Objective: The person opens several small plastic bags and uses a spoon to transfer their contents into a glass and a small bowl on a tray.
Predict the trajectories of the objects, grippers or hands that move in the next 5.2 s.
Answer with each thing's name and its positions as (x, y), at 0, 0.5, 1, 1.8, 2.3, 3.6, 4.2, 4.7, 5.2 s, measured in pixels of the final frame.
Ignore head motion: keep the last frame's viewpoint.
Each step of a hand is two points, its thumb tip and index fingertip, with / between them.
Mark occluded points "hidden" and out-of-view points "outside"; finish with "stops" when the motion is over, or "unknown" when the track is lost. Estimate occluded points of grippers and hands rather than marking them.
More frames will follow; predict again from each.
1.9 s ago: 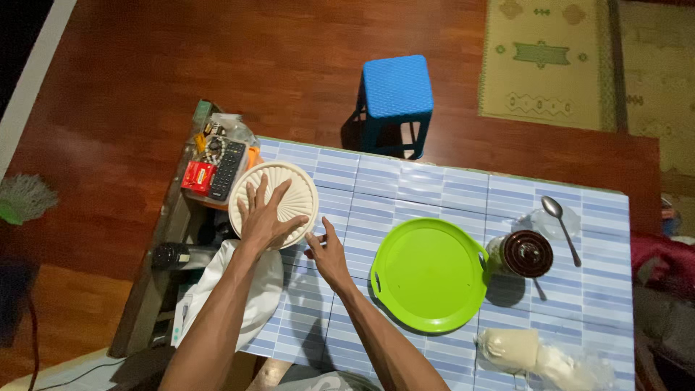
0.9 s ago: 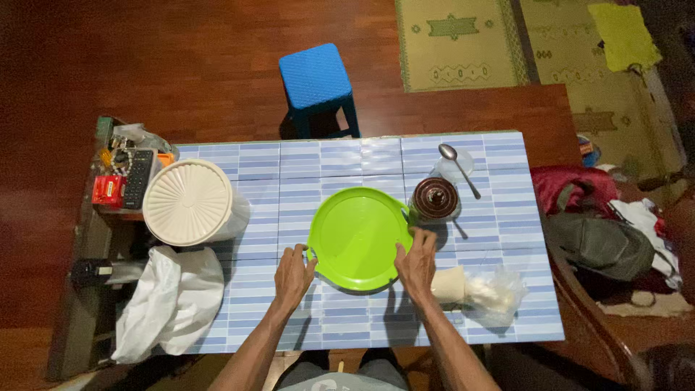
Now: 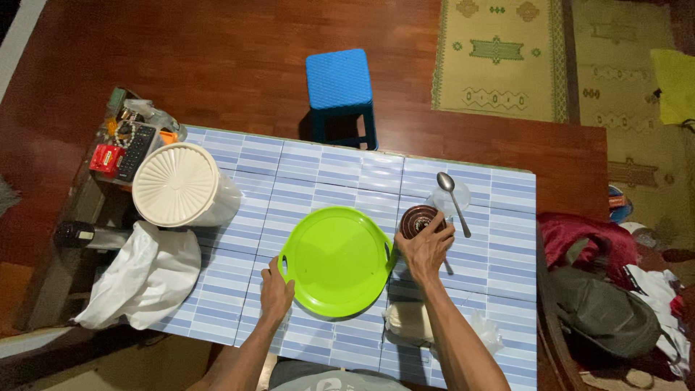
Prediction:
clear glass jar: (408, 234) (393, 240) (362, 270) (351, 282) (341, 283) (341, 268) (337, 269) (337, 269) (332, 261)
brown jar lid with green inside: (419, 224) (409, 228) (371, 249) (360, 262) (350, 267) (431, 245) (429, 233) stops
small plastic bag of pale powder: (408, 321) (408, 321) (408, 321) (408, 321) (408, 321) (408, 321) (414, 315) (402, 311) (371, 286)
left hand: (292, 282)/(277, 256) (334, 274)/(307, 240) (379, 286)/(348, 242) (369, 302)/(341, 251) (362, 298)/(338, 252) (357, 287)/(322, 245) (323, 301)/(289, 269) (320, 291)/(299, 273) (314, 256)/(305, 253)
right hand: (399, 236)/(442, 211) (388, 248)/(432, 214) (349, 268)/(383, 242) (338, 282)/(366, 235) (358, 303)/(325, 245) (420, 271)/(456, 243) (411, 339)/(407, 294) (407, 333)/(401, 294) (362, 298)/(369, 268)

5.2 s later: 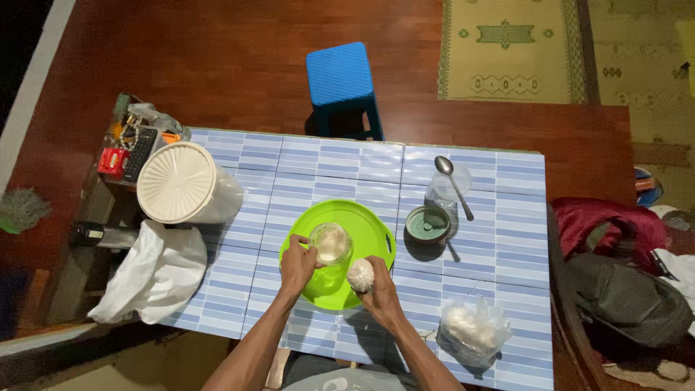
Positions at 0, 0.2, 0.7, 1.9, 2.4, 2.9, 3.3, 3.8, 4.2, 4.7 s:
left hand: (313, 247)/(306, 243) (307, 237)/(300, 238) (324, 303)/(323, 299) (354, 282)/(350, 281) (354, 279)/(349, 278) (366, 281)/(365, 271) (370, 277)/(369, 269) (368, 279)/(360, 270) (375, 277)/(368, 274) (376, 276)/(368, 272)
right hand: (357, 289)/(364, 260) (353, 288)/(360, 259) (367, 297)/(368, 269) (375, 291)/(379, 275) (371, 285)/(369, 278) (374, 270)/(376, 266) (376, 276)/(377, 263) (377, 270)/(381, 253) (381, 268)/(385, 253) (379, 274)/(382, 257)

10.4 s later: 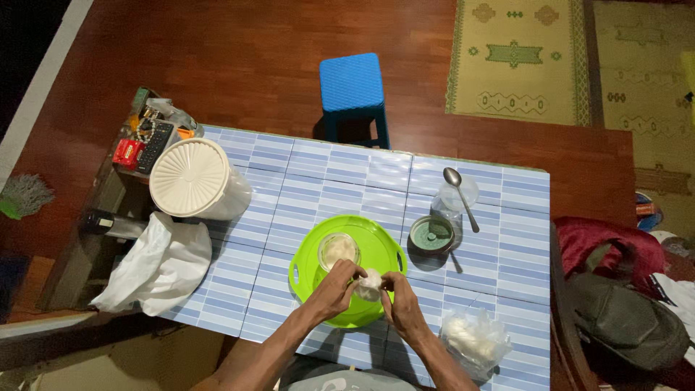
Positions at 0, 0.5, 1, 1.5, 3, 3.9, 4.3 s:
left hand: (358, 284)/(363, 275) (360, 274)/(355, 262) (365, 273)/(363, 269) (363, 283)/(358, 280) (359, 275)/(358, 282) (345, 269)/(348, 273) (348, 271)/(358, 276)
right hand: (383, 293)/(386, 277) (384, 287)/(383, 281) (374, 294)/(379, 277) (373, 282)/(378, 280) (356, 285)/(361, 289) (372, 289)/(365, 292) (376, 280)/(370, 287)

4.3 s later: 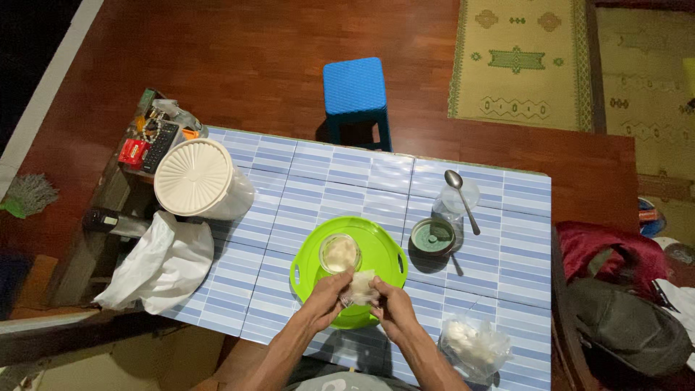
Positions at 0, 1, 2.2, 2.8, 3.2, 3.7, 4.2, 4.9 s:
small plastic bag of pale powder: (361, 289) (357, 285) (356, 286) (349, 286) (351, 285) (357, 284) (350, 284) (327, 297)
left hand: (348, 271)/(359, 276) (333, 279)/(338, 282) (335, 277)/(342, 280) (344, 283)/(332, 271) (345, 283)/(336, 281) (342, 274)/(337, 278) (343, 274)/(337, 277) (317, 285)/(313, 286)
right hand: (377, 280)/(370, 287) (379, 290)/(372, 290) (375, 276)/(365, 279) (363, 287)/(358, 282) (360, 286)/(367, 270) (381, 288)/(376, 281) (356, 282)/(360, 278) (338, 298)/(338, 292)

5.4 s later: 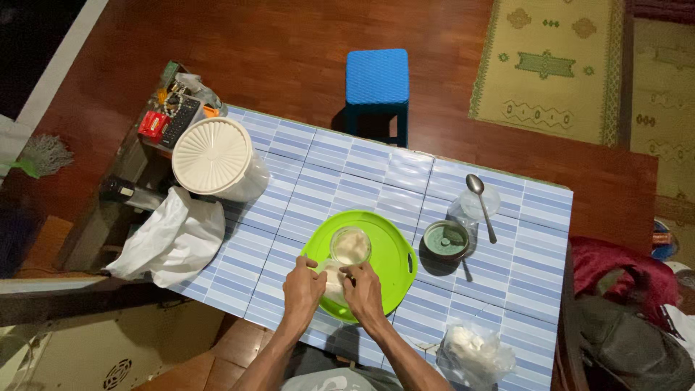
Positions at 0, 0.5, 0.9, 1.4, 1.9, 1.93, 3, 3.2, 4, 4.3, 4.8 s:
metal spoon: (481, 204) (481, 204) (480, 199) (424, 224) (348, 267) (347, 268) (357, 266) (357, 265) (364, 258) (373, 244) (359, 249)
right hand: (345, 276)/(341, 269) (454, 234)/(474, 225) (482, 236)/(491, 225) (457, 235)/(454, 233) (353, 272)/(355, 268) (351, 272)/(353, 268) (378, 259)/(372, 262) (381, 258)/(374, 263) (392, 252)/(385, 257) (398, 243)/(390, 246) (370, 270)/(366, 259)

